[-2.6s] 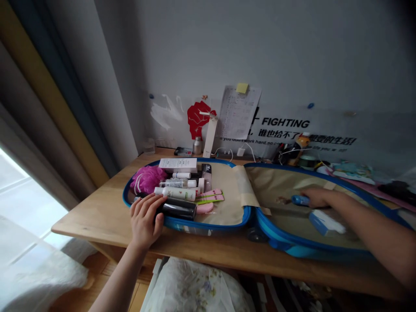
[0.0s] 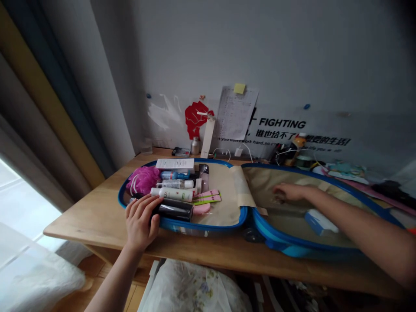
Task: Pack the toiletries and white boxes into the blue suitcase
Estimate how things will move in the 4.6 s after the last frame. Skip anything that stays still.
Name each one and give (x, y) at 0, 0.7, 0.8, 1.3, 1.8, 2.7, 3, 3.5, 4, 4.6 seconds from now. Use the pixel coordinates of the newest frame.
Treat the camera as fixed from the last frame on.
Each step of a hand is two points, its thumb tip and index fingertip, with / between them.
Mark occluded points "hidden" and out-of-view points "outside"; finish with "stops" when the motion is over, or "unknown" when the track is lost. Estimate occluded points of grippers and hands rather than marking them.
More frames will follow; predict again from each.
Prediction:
small clear item: (277, 200) (279, 199) (279, 199) (251, 159) (204, 175) (204, 170) (204, 170) (204, 172) (204, 177) (204, 172)

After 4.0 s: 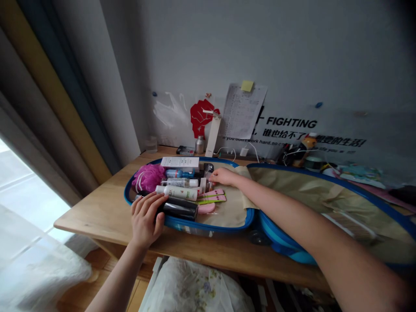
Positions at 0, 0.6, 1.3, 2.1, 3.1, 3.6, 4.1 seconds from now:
clear box of cotton swabs: (354, 225) (354, 225) (354, 225) (354, 225) (354, 225) (305, 192) (266, 166)
right hand: (205, 178)/(212, 183) (207, 165)/(208, 168) (208, 174)/(211, 177) (208, 178)/(214, 182) (322, 224)/(314, 210) unknown

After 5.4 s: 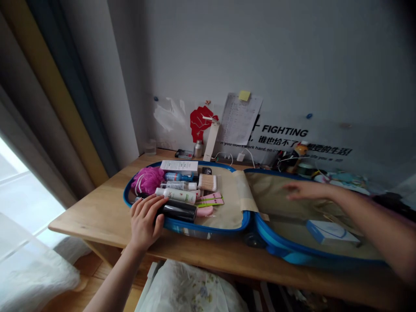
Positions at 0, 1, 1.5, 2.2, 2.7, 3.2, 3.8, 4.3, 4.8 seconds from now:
blue suitcase: (251, 209) (251, 209) (251, 209) (251, 209) (251, 209) (251, 209) (242, 207) (213, 202) (182, 197)
white and blue box: (332, 233) (310, 199) (215, 194) (210, 199) stops
left hand: (161, 212)/(168, 199) (161, 212)/(167, 199) (161, 211)/(167, 199) (161, 211)/(167, 198) (161, 211)/(167, 196) (184, 224)/(192, 212) (195, 226)/(199, 224) (159, 219)/(165, 218) (126, 213)/(130, 209)

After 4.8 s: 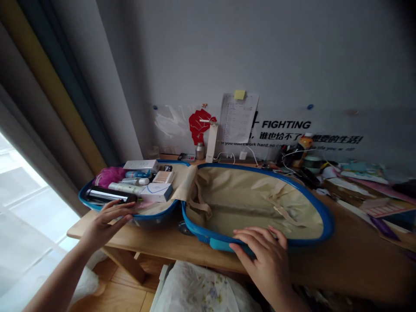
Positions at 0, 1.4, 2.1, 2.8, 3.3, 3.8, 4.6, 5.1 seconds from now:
blue suitcase: (182, 199) (172, 199) stops
white and blue box: (155, 192) (155, 192) (156, 190) (232, 202) (267, 221) (274, 222) (269, 222) (269, 222)
left hand: (131, 217)/(135, 213) (138, 170)/(139, 162) (150, 194)/(157, 182) (225, 212)/(225, 188) (262, 233)/(256, 213) (272, 234)/(265, 218) (148, 161)/(155, 157) (138, 167)/(146, 161)

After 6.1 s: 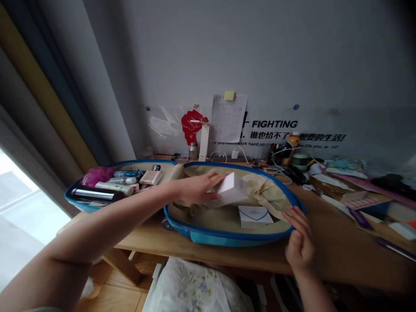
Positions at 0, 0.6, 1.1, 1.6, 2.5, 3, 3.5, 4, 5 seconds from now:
long white box: (224, 191) (222, 208) (224, 210) (218, 210) stops
black cylindrical bottle: (96, 194) (96, 194) (96, 194) (96, 194) (104, 194) (151, 170) (229, 211) (223, 223) (218, 223)
left hand: (217, 195)/(229, 173) (216, 214)/(226, 197) (219, 218)/(227, 203) (155, 183)/(163, 180) (104, 194)/(110, 186) (155, 175)/(154, 157) (229, 218)/(228, 199) (221, 229)/(223, 214) (203, 223)/(206, 216)

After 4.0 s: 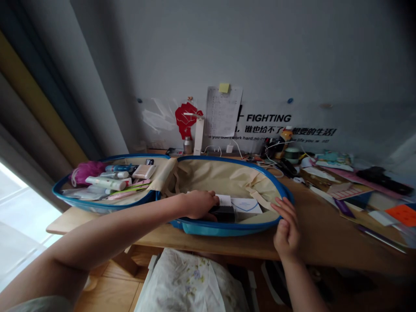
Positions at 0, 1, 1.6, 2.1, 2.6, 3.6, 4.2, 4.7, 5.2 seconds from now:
clear box of cotton swabs: (144, 172) (144, 172) (144, 172) (141, 172) (137, 168) (247, 195) (253, 210) stops
left hand: (214, 220)/(216, 206) (196, 215)/(199, 209) (178, 174)/(181, 174) (147, 171)/(139, 168) (156, 176)/(144, 164) (242, 211)/(246, 185) (240, 224)/(249, 200) (241, 225)/(248, 203) (244, 214)/(245, 191)

